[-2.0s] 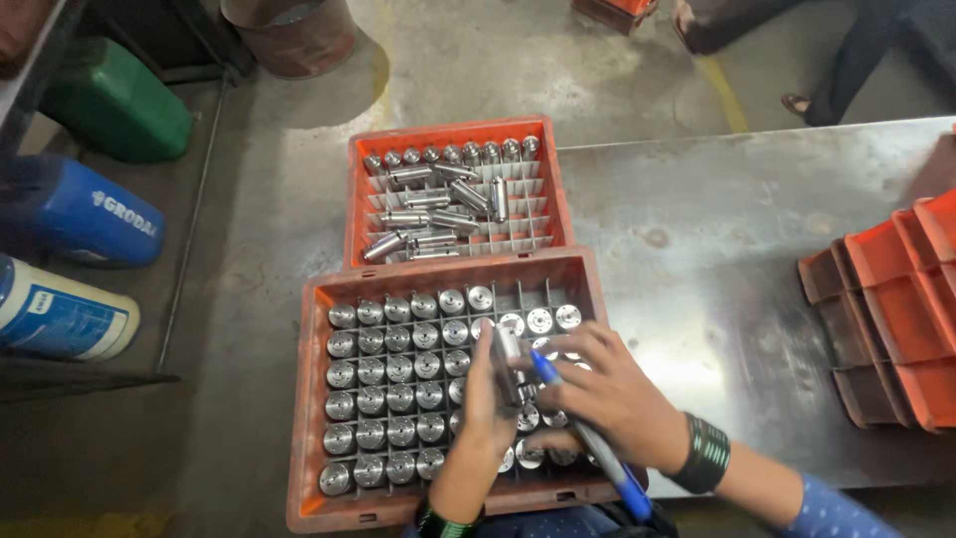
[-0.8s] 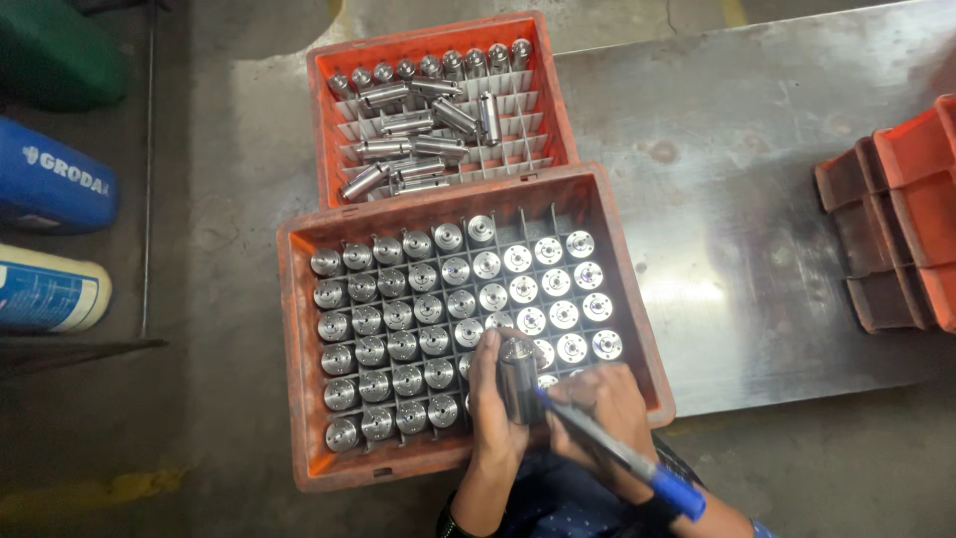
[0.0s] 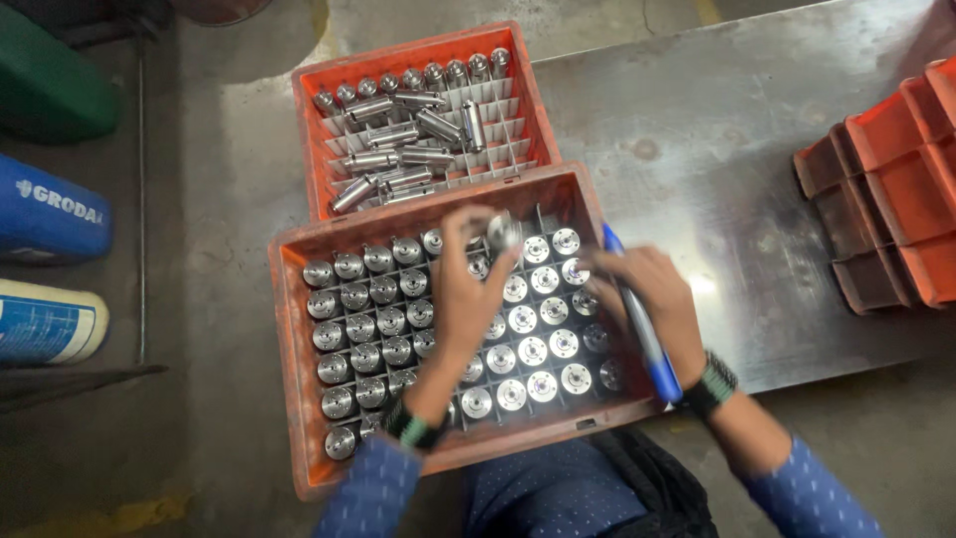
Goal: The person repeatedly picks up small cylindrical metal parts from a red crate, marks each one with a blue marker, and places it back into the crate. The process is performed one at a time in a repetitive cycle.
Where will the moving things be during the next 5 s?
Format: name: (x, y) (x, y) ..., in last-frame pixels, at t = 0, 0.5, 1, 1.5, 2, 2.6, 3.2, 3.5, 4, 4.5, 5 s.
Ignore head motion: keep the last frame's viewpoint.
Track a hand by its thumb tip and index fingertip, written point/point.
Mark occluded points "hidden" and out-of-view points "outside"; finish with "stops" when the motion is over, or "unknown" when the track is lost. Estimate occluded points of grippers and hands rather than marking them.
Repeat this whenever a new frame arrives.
blue marker pen: (639, 317) (542, 262) (626, 430) (608, 429) (603, 461) (647, 342) (570, 254) (572, 391) (587, 432) (567, 450) (560, 431)
cylindrical metal part: (535, 250) (527, 307) (519, 369) (517, 384) (513, 385) (524, 273) (514, 227) stops
cylindrical metal part: (565, 241) (565, 241) (565, 241) (565, 241) (565, 241) (565, 241) (528, 272) (504, 293) (484, 382) (483, 390) (476, 390)
left hand: (519, 252)/(487, 221) (469, 273)/(453, 254) (470, 335)/(511, 344) (480, 345)/(509, 342) (484, 337)/(500, 346) (542, 284)/(516, 264) (484, 291)/(473, 270) (453, 321)/(497, 311) (433, 353)/(465, 341) (435, 355)/(464, 347) (432, 352)/(457, 345)
right hand: (589, 290)/(591, 263) (514, 254)/(509, 204) (562, 400)/(578, 349) (535, 404)/(544, 382) (537, 427)/(547, 405) (601, 306)/(604, 282) (552, 238)/(541, 204) (542, 382)/(529, 351) (518, 419)/(518, 390) (501, 422)/(503, 403) (501, 411)/(499, 390)

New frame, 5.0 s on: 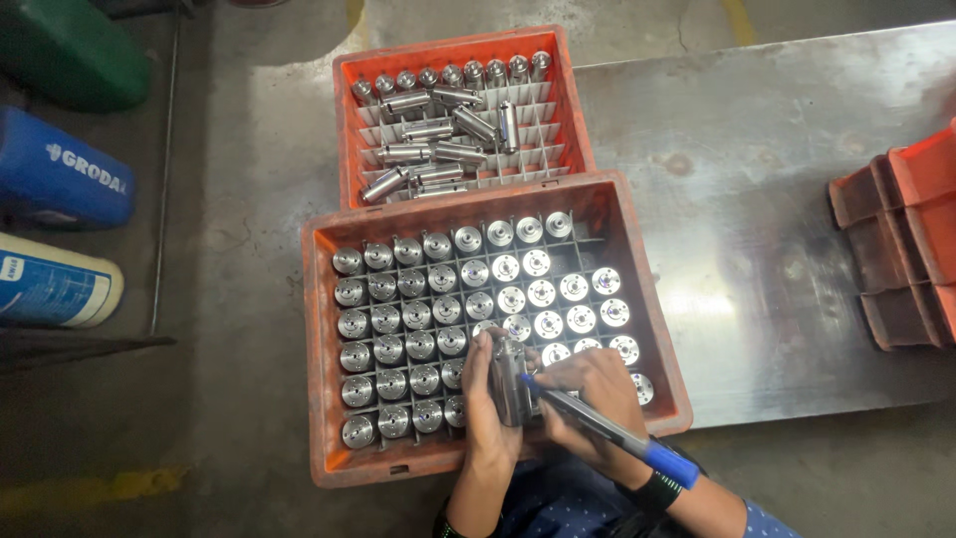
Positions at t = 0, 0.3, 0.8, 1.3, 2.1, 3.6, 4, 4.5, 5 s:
blue marker pen: (609, 430) (619, 432) (619, 258) (543, 287) (626, 425) (610, 430) (578, 410) (604, 298) (521, 312)
cylindrical metal part: (509, 383) (514, 386) (590, 224) stops
cylindrical metal part: (535, 263) (535, 263) (535, 263) (529, 263) (510, 380) (505, 387) (513, 391) (590, 261) (589, 259)
left hand: (479, 341)/(503, 336) (493, 347)/(498, 323) (509, 357)/(501, 327) (505, 352)/(508, 334) (473, 344)/(504, 333) (473, 349)/(503, 346) (492, 355)/(496, 329) (479, 361)/(482, 343) (462, 359)/(461, 344)
right hand: (548, 405)/(550, 385) (553, 394)/(558, 365) (585, 236)/(603, 209) (509, 281)/(514, 232) (552, 414)/(558, 385) (539, 417)/(545, 394) (525, 397)/(540, 355) (602, 279)/(589, 244) (491, 300)/(496, 258)

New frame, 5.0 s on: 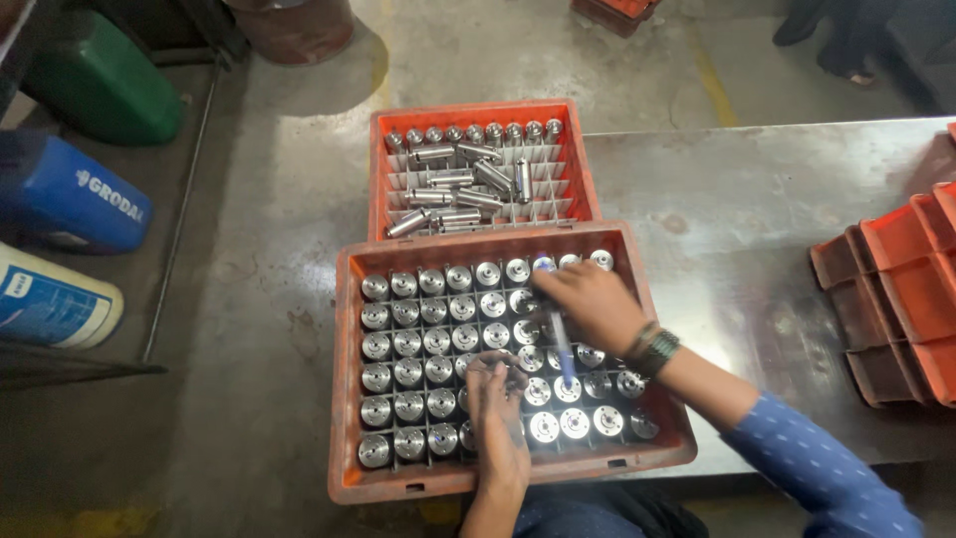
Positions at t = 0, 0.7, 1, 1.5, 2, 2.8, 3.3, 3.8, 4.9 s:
blue marker pen: (557, 329) (551, 310) (653, 442) (629, 473) (617, 481) (680, 477) (715, 451) (713, 452) (654, 482)
cylindrical metal part: (521, 300) (521, 301) (530, 384) (526, 406) (525, 416) (522, 405) (568, 296) stops
cylindrical metal part: (493, 303) (493, 303) (493, 303) (493, 303) (493, 303) (493, 303) hidden hidden (529, 417)
left hand: (502, 369)/(500, 357) (496, 376)/(498, 360) (485, 357)/(529, 356) (499, 373)/(506, 371) (494, 373)/(511, 376) (525, 365)/(529, 364) (618, 303)/(607, 273) (537, 296)/(521, 260) (525, 374)/(528, 367)
right hand: (530, 317)/(537, 279) (516, 317)/(524, 260) (590, 427)/(598, 377) (563, 447)/(569, 424) (551, 443)/(561, 425) (607, 436)/(618, 415) (655, 406)/(669, 394) (652, 412)/(664, 396) (589, 451)/(598, 426)

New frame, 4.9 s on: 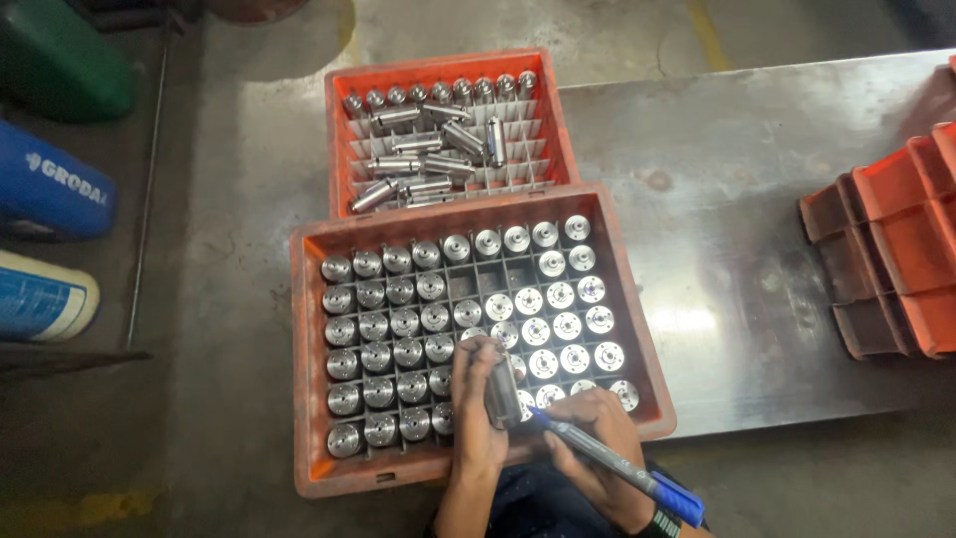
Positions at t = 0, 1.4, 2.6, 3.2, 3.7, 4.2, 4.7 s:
blue marker pen: (615, 465) (651, 431) (655, 427) (634, 421) (465, 527) outside (529, 492)
cylindrical metal part: (502, 392) (502, 297) (515, 263) stops
cylindrical metal part: (430, 285) (430, 285) hidden (435, 351) (411, 421) (361, 429) (419, 368)
left hand: (485, 354)/(490, 345) (529, 309)/(500, 285) (459, 281)/(455, 248) (390, 312)/(440, 308) (365, 394)/(398, 384) (301, 393)/(338, 390) (402, 341)/(401, 324)
right hand: (550, 434)/(558, 409) (584, 402)/(593, 382) (590, 403)/(598, 380) (565, 400)/(571, 379) (411, 472)/(413, 456) (301, 526)/(300, 514) (467, 438)/(474, 418)

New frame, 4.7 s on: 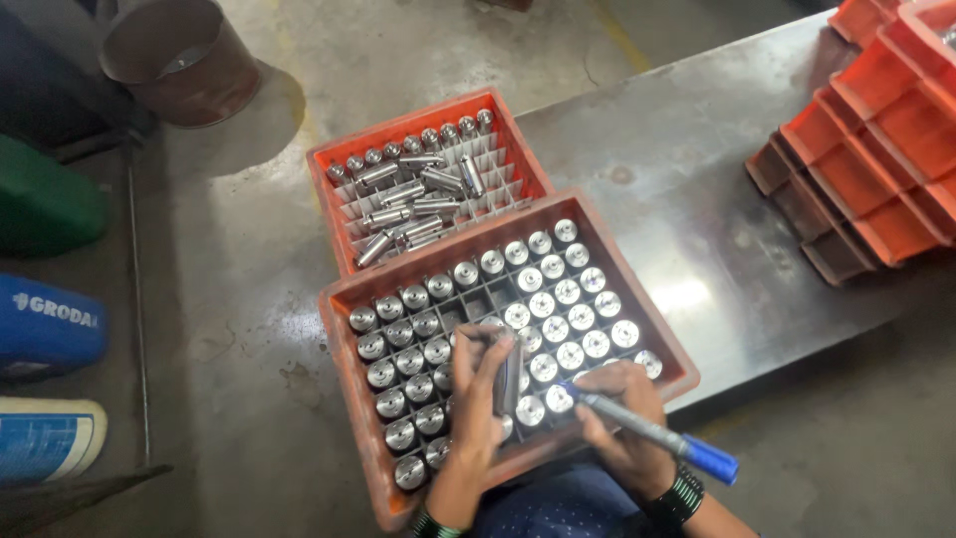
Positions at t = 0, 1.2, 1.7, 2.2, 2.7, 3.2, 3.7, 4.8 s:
blue marker pen: (650, 430) (668, 361) (634, 414) (613, 415) (620, 399) (656, 363) (665, 366) (635, 402)
cylindrical metal part: (506, 374) (515, 282) stops
cylindrical metal part: (426, 323) (420, 282) (481, 380) (501, 386) (509, 367) (488, 287) stops
cylindrical metal part: (400, 333) (400, 333) (400, 333) (400, 333) (400, 333) (400, 333) hidden (506, 384)
left hand: (505, 341)/(495, 331) (411, 276)/(374, 263) (436, 345)/(462, 339) (460, 351)/(477, 342) (470, 322)/(494, 317) (509, 288)/(489, 266) (439, 325)/(410, 299) (475, 354)/(498, 340)
right hand: (582, 405)/(585, 385) (614, 355)/(617, 335) (563, 408)/(561, 384) (542, 398)/(540, 377) (553, 384)/(553, 362) (600, 354)/(604, 331) (603, 357)/(605, 337) (559, 390)/(558, 366)

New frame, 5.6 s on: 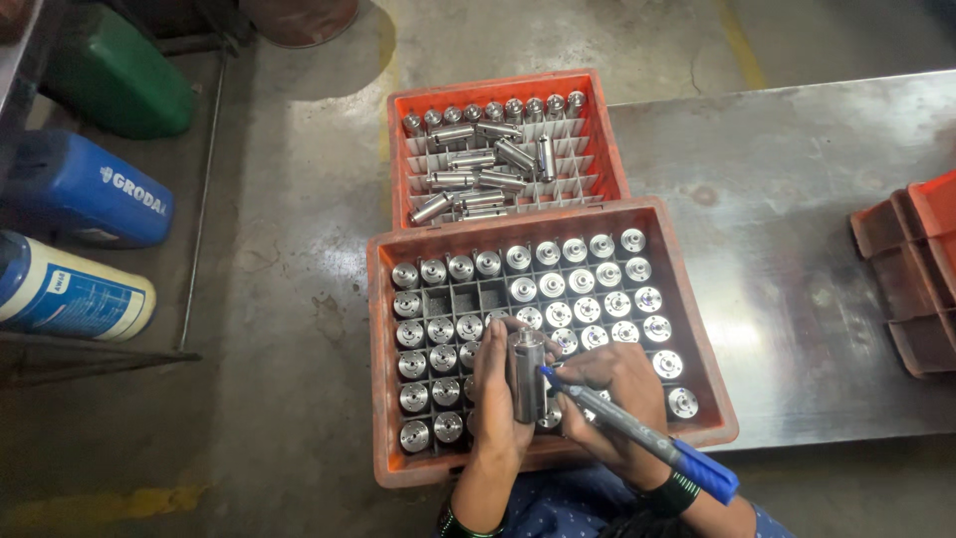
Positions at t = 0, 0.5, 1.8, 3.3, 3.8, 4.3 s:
blue marker pen: (639, 433) (692, 419) (691, 414) (641, 489) (613, 459) (600, 449)
cylindrical metal part: (527, 377) (518, 346) (492, 296) stops
cylindrical metal part: (406, 303) (406, 303) (406, 303) (494, 390) (504, 386) (492, 354)
left hand: (492, 326)/(522, 328) (484, 320)/(524, 309) (502, 296)/(496, 265) (469, 356)/(485, 349) (463, 348)/(496, 342) (471, 319)/(479, 315)
right hand: (566, 400)/(572, 383) (620, 391)/(630, 371) (629, 389)/(637, 372) (558, 441)/(563, 420) (544, 424)/(547, 409) (538, 413)/(542, 397)

